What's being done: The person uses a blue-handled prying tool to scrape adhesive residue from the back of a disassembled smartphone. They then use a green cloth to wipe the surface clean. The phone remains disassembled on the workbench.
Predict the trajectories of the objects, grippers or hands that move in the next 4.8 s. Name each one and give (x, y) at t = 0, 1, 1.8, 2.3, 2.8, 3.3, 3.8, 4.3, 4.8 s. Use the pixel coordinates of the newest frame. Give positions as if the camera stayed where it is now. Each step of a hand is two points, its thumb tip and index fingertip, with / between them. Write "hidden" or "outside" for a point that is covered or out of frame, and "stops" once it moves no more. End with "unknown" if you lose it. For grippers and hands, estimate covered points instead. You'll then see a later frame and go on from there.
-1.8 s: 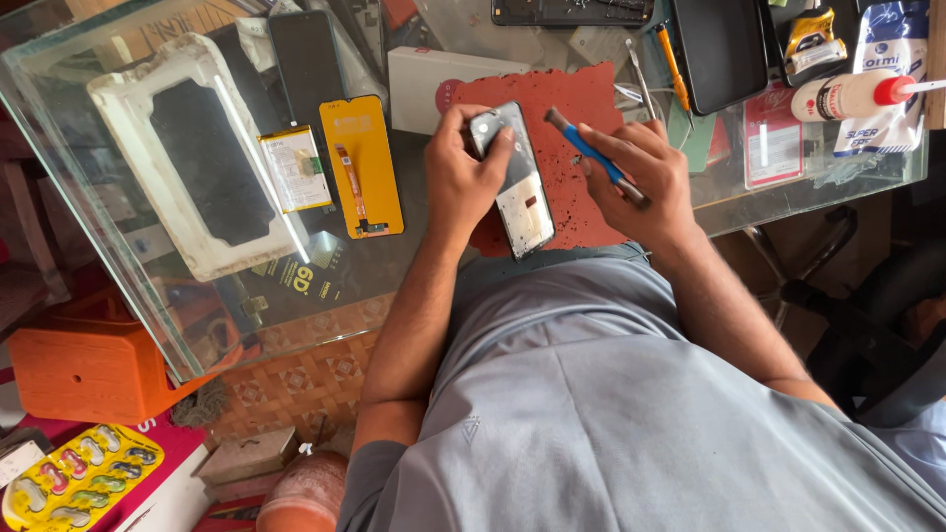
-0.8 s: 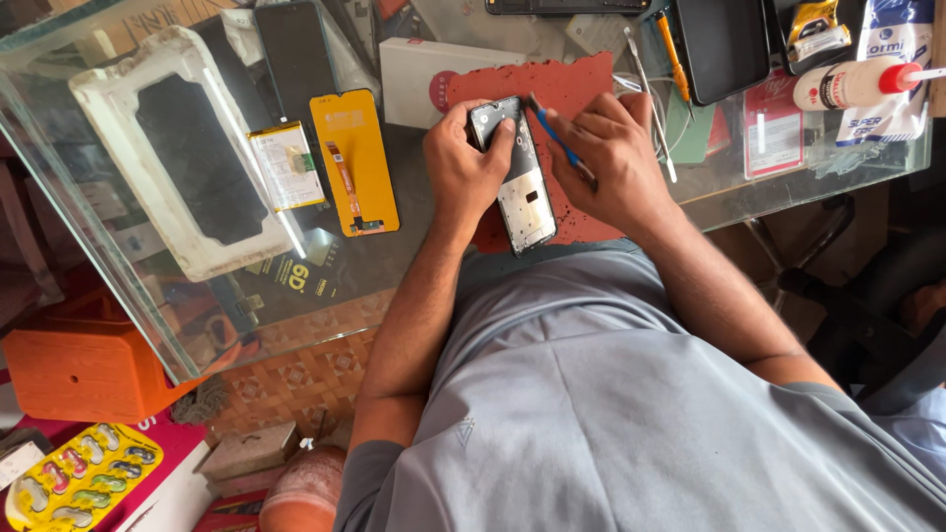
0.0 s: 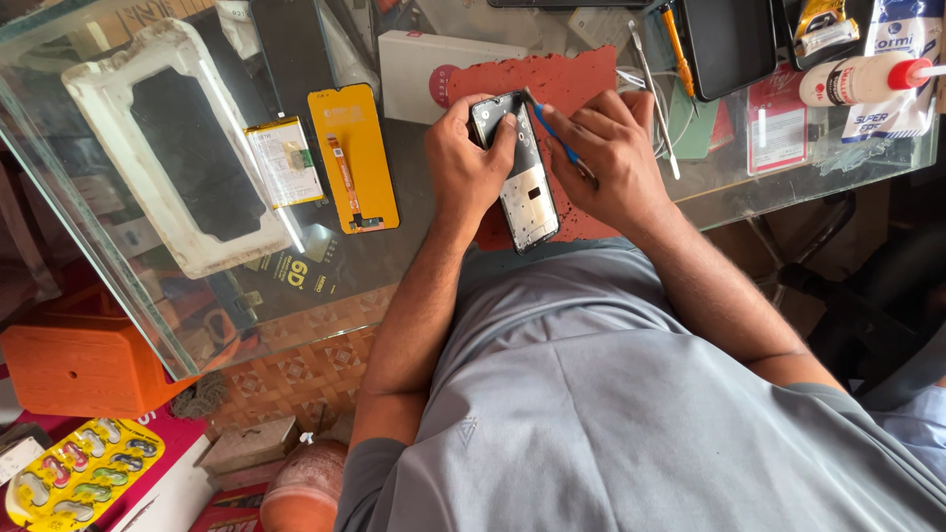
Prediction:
black and silver phone frame: (514, 170) (515, 173) (499, 149) (511, 167) stops
blue-handled prying tool: (559, 136) (590, 224) (601, 195) (571, 154) (587, 179) (580, 166) (623, 183) (549, 121) (550, 131)
left hand: (510, 115)/(499, 104) (510, 116)/(498, 108) (473, 131)/(447, 129) (493, 117)/(473, 108) stops
right hand: (554, 147)/(544, 111) (581, 226)/(567, 190) (589, 204)/(588, 166) (561, 155)/(555, 128) (580, 176)/(574, 157) (575, 165)/(571, 146) (612, 188)/(610, 166) (552, 123)/(542, 104) (555, 139)/(543, 122)

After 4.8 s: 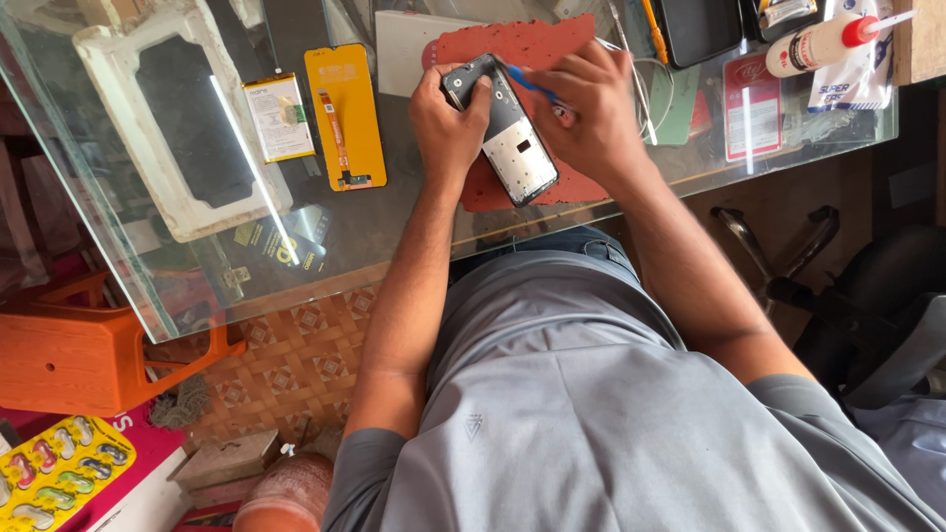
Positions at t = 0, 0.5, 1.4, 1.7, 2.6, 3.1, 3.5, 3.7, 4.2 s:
black and silver phone frame: (501, 130) (498, 126) (489, 115) (488, 116) (516, 152) stops
blue-handled prying tool: (535, 87) (612, 186) (584, 176) (578, 177) (558, 106) (568, 111) (565, 103) stops
left hand: (484, 80)/(466, 73) (478, 74)/(461, 71) (460, 90)/(438, 88) (461, 92)/(437, 89) (516, 96)/(499, 87) stops
right hand: (539, 96)/(528, 78) (610, 189)/(603, 178) (575, 196)/(571, 173) (573, 196)/(572, 176) (564, 104)/(556, 89) (570, 117)/(565, 109) (562, 104)/(556, 89) stops

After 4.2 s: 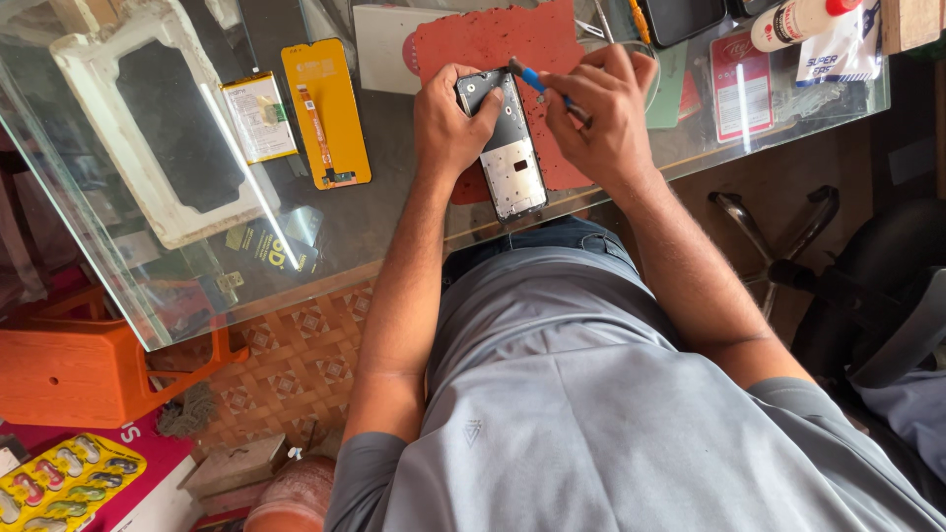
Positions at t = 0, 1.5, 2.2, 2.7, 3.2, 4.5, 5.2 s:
black and silver phone frame: (503, 145) (502, 142) (501, 142) (500, 140) (501, 142) (502, 140) (476, 107)
blue-handled prying tool: (548, 92) (544, 91) (548, 106) (567, 116) (528, 96) (541, 95) (573, 158)
left hand: (498, 90)/(481, 84) (497, 87)/(480, 79) (496, 87)/(480, 81) (495, 86)/(479, 79) (498, 87)/(481, 78) (496, 85)/(478, 78) (446, 80)/(423, 80)
right hand: (550, 96)/(539, 82) (540, 93)/(535, 84) (548, 108)/(543, 97) (567, 119)/(561, 100) (531, 107)/(522, 88) (549, 101)/(540, 87) (574, 175)/(573, 143)

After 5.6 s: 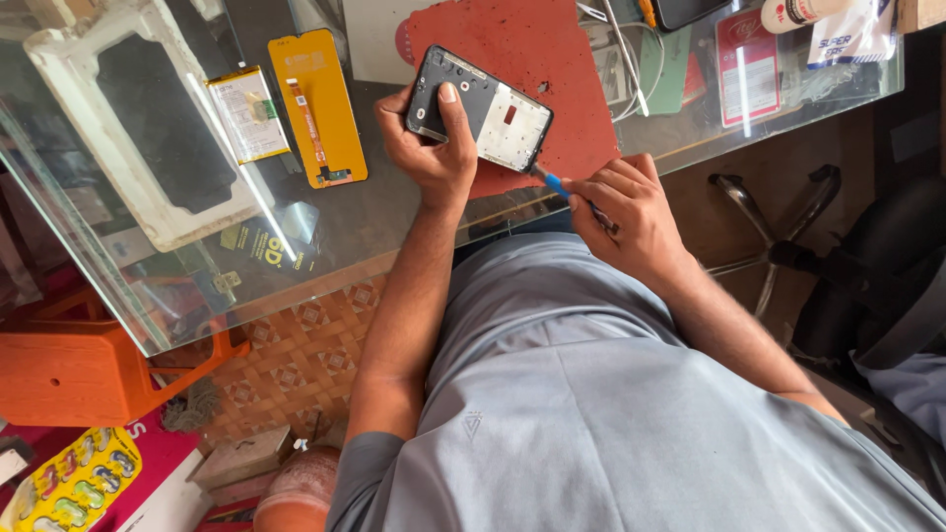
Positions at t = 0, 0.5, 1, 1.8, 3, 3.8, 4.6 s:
black and silver phone frame: (479, 111) (488, 119) (446, 91) (477, 120) (474, 116) (437, 97) (451, 133)
blue-handled prying tool: (571, 195) (585, 153) (623, 147) (558, 112) (533, 96) (593, 177) (577, 163)
left hand: (450, 90)/(426, 95) (467, 103)/(440, 107) (462, 139)/(408, 133) (497, 161)/(481, 142) (497, 158)/(479, 147) (466, 144)/(450, 122) (494, 141)/(482, 141)
right hand: (575, 199)/(568, 187) (582, 168)/(577, 146) (609, 149)/(600, 132) (546, 101)/(543, 95) (529, 93)/(519, 68) (587, 186)/(577, 166) (569, 180)/(557, 160)

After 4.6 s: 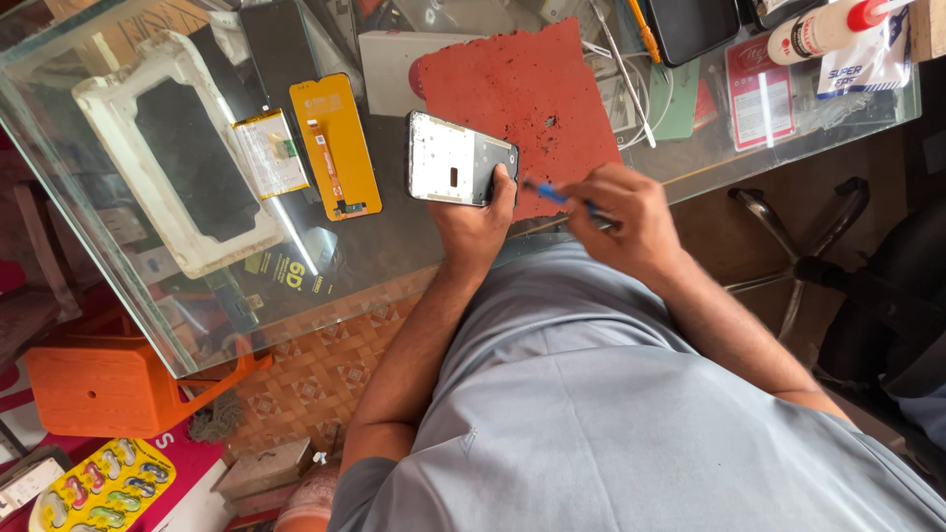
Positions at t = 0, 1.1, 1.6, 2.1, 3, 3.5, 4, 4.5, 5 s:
black and silver phone frame: (463, 161) (491, 142) (494, 137) stops
blue-handled prying tool: (569, 204) (611, 86) stops
left hand: (503, 168)/(492, 167) (506, 172)/(490, 148) (508, 168)/(459, 96) (509, 170)/(460, 97) (508, 171)/(460, 99) (507, 166)/(460, 92) (511, 171)/(457, 85) stops
right hand: (577, 204)/(564, 186) (606, 53)/(621, 50) (519, 75)/(520, 54) (511, 76)/(520, 68) (510, 92)/(523, 87) (545, 195)/(551, 186) (529, 95)/(524, 78) (489, 79)/(501, 80) (495, 100)/(497, 72)

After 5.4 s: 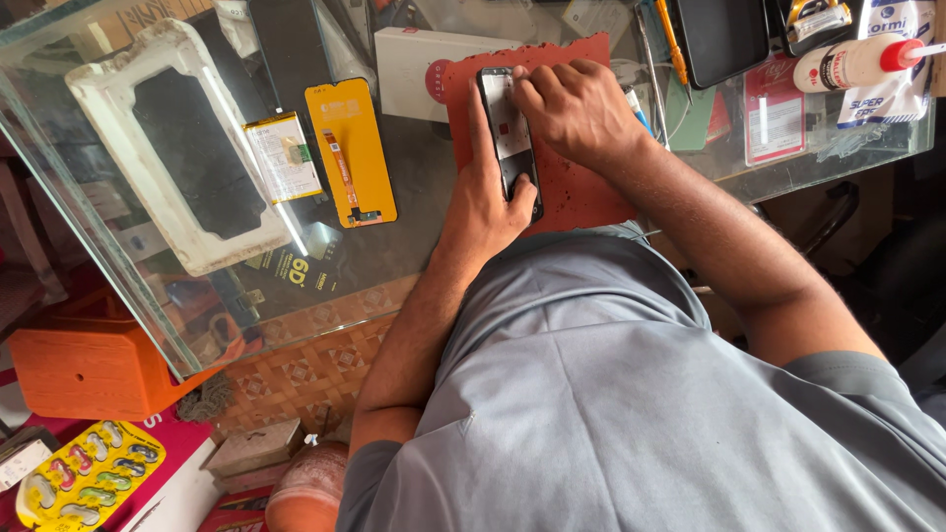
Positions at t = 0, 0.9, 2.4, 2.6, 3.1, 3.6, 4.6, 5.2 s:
left hand: (522, 181)/(468, 88) (521, 177)/(471, 87) (525, 183)/(477, 92) (527, 186)/(477, 92) (525, 184)/(472, 95) (526, 184)/(472, 95) (525, 184)/(473, 94) (525, 179)/(483, 116)
right hand: (528, 93)/(524, 76) (549, 196)/(557, 191) (532, 85)/(546, 85) (532, 86)/(538, 78) (529, 78)/(532, 73) (526, 83)/(532, 82) (544, 165)/(554, 161) (566, 225)/(566, 212)

